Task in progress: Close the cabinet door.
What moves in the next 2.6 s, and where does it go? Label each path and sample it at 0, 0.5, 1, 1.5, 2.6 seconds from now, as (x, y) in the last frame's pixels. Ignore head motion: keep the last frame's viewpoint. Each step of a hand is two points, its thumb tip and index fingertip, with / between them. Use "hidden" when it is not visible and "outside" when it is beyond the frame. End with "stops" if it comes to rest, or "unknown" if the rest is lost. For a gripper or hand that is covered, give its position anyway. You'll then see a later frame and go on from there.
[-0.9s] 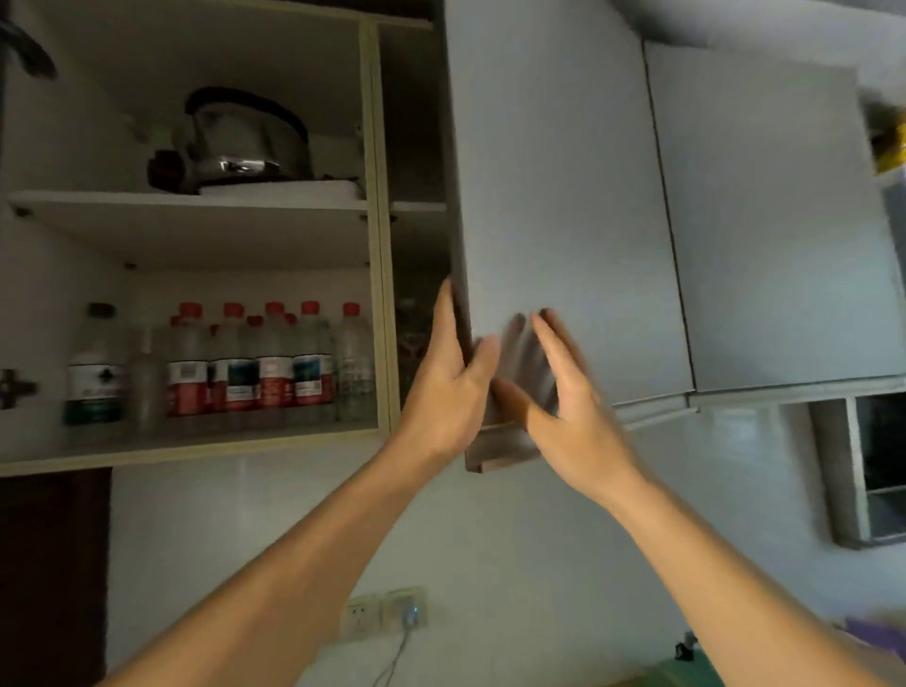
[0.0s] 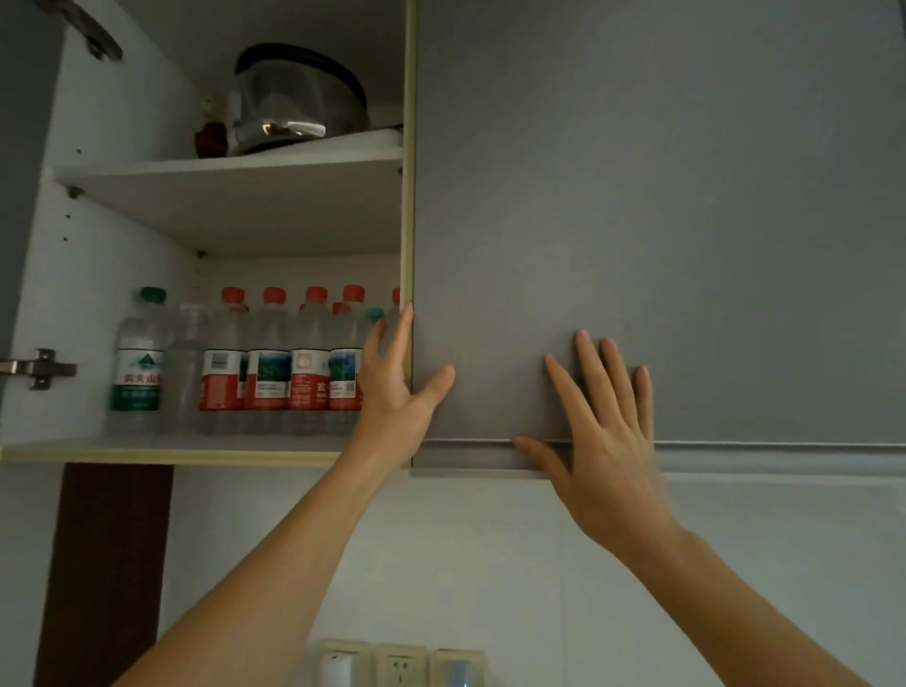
gray cabinet door: (20, 170) (20, 170) (20, 170) outside (119, 150)
left hand: (451, 365)/(408, 301) (428, 371)/(384, 298) outside unknown
right hand: (523, 425)/(557, 361) (488, 428)/(519, 350) outside unknown

